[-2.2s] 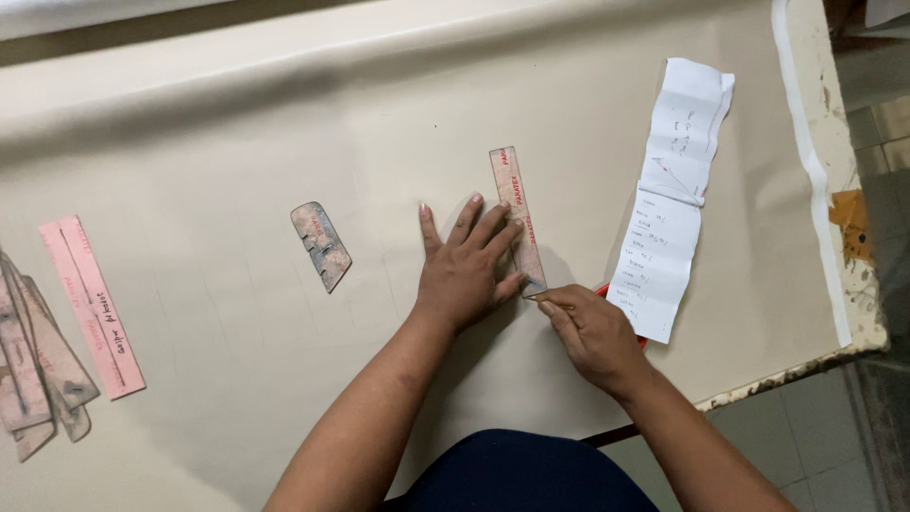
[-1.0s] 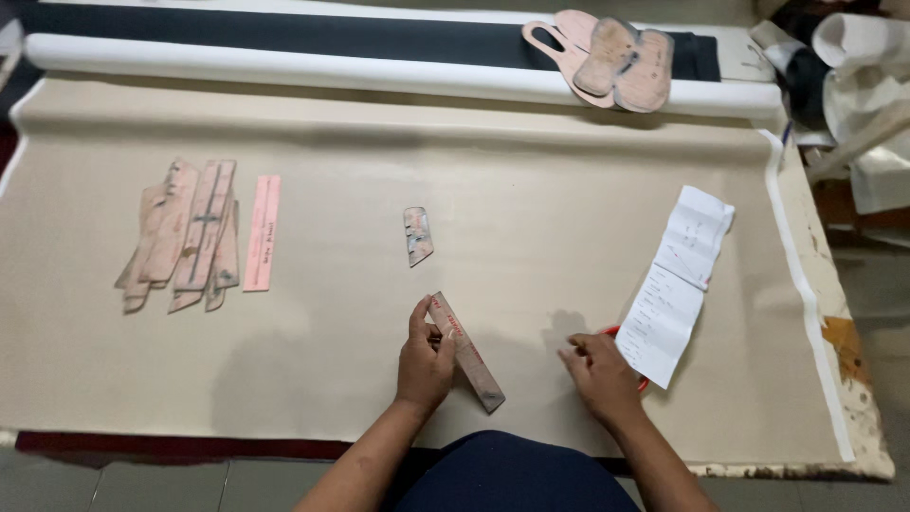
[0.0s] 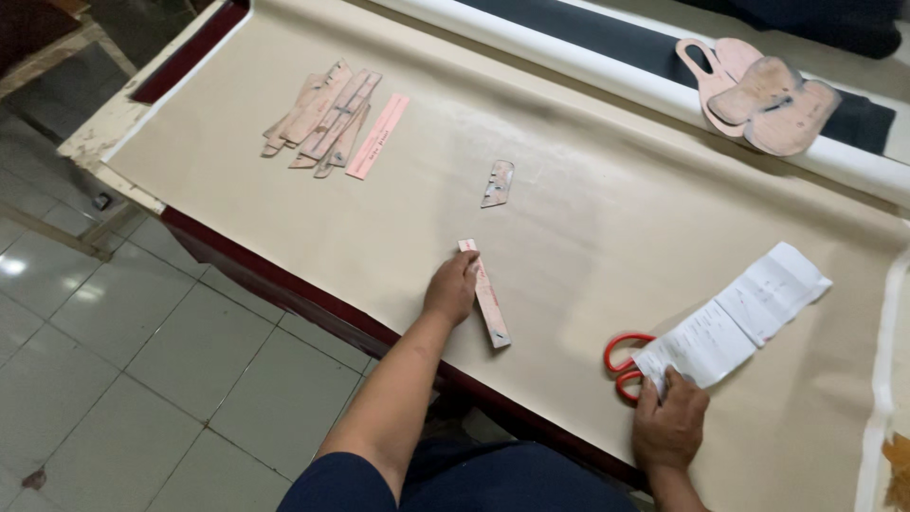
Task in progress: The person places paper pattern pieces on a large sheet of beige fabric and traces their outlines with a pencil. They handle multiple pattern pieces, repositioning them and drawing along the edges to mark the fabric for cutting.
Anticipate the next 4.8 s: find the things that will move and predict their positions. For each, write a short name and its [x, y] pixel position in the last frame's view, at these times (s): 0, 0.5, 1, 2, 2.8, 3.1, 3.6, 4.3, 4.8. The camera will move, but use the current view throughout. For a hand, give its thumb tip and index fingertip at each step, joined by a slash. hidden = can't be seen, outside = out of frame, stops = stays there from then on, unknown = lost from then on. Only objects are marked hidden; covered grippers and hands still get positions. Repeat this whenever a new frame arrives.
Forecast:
long brownish pattern strip with red lettering: [485, 293] [492, 293] [491, 298] [503, 280] stops
white folded paper with handwritten notes: [734, 320] [743, 330] [722, 326] [514, 281] [523, 253] [530, 239] stops
short thin pencil: hidden hidden hidden [566, 366] [654, 366] [655, 367] [653, 369] [653, 364] [631, 388]
left hand: [481, 257]/[482, 243] [484, 261]/[487, 250] [478, 274]/[487, 270] [494, 291]/[489, 260] [494, 277]/[492, 254] [483, 262]/[487, 245] [490, 288]/[495, 270] [493, 279]/[494, 269] [490, 295]/[494, 280]
right hand: [642, 370]/[672, 355] [684, 379]/[722, 376] [683, 359]/[674, 361] [555, 359]/[561, 360] [641, 361]/[657, 355] [642, 362]/[656, 356] [640, 365]/[655, 360] [642, 357]/[658, 350] [616, 395]/[634, 377]

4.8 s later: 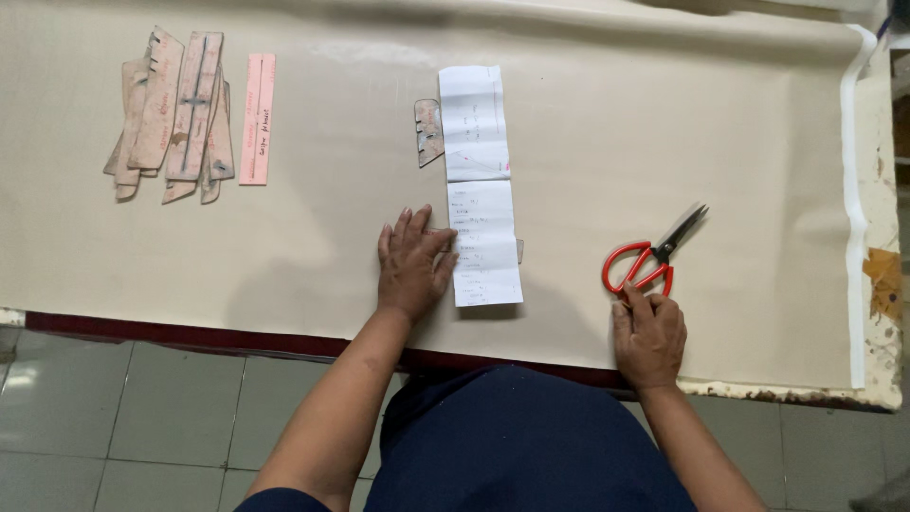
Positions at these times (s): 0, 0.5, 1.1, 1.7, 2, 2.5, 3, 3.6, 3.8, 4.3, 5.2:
left hand: [455, 255]/[453, 236] [450, 257]/[443, 242] [448, 256]/[444, 239] [445, 261]/[449, 246] [450, 260]/[447, 247] [450, 259]/[447, 246] [452, 261]/[448, 245] [452, 261]/[448, 245] [452, 262]/[448, 246] [454, 267]/[447, 245] [460, 288]/[452, 240]

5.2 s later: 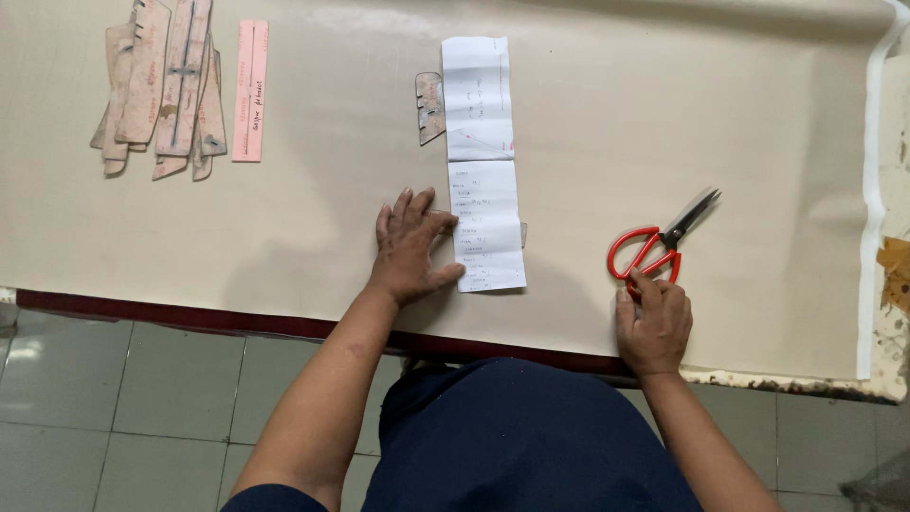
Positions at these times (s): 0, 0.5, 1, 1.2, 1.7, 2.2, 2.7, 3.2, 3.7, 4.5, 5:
long brownish pattern strip with red lettering: [464, 228] [464, 228] [464, 228] [464, 228] [464, 228] [464, 228] [464, 228] [464, 228] [464, 228] [357, 217] [272, 260]
white folded paper with handwritten notes: [481, 162] [481, 162] [481, 162] [481, 162] [481, 162] [481, 162] [481, 162] [481, 162] [477, 160] [415, 220] [371, 230]
short thin pencil: [631, 286] [633, 286] [633, 285] [633, 285] [630, 288] [630, 286] [580, 302] [527, 319] hidden hidden hidden
left hand: [460, 273]/[452, 223] [461, 270]/[453, 222] [461, 268]/[452, 223] [463, 271]/[453, 223] [459, 269]/[449, 223] [459, 265]/[448, 221] [469, 271]/[482, 249] [522, 320]/[526, 316] [365, 264]/[378, 259] [381, 242]/[397, 258] [296, 273]/[318, 279]
right hand: [620, 294]/[634, 270] [620, 293]/[635, 270] [621, 293]/[636, 270] [621, 293]/[635, 269] [620, 295]/[633, 272] [620, 294]/[635, 271] [616, 275]/[614, 258] [533, 335]/[522, 331] [503, 249]/[532, 196] [424, 292]/[420, 284] [424, 266]/[445, 260]

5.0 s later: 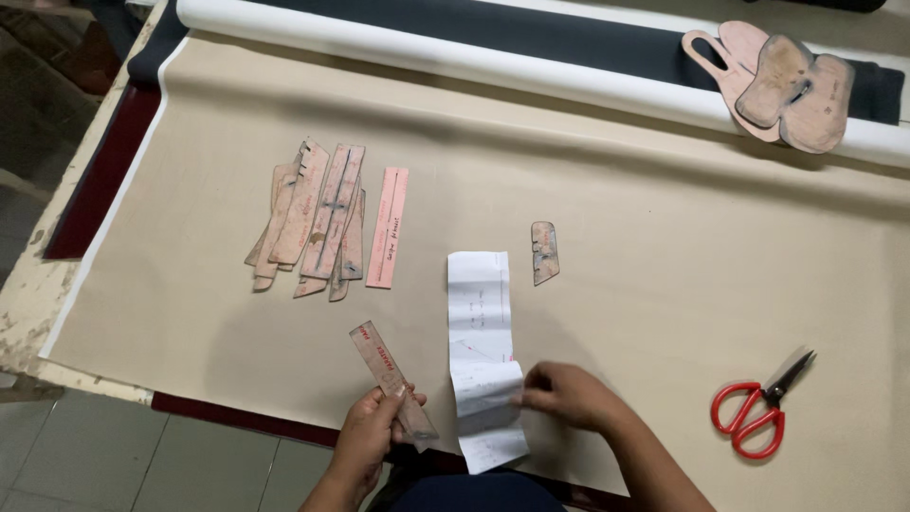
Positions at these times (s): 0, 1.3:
long brownish pattern strip with red lettering: [394, 384] [297, 249]
left hand: [400, 389]/[415, 395] [309, 254]/[291, 238]
right hand: [521, 394]/[535, 386] [396, 263]/[422, 235]

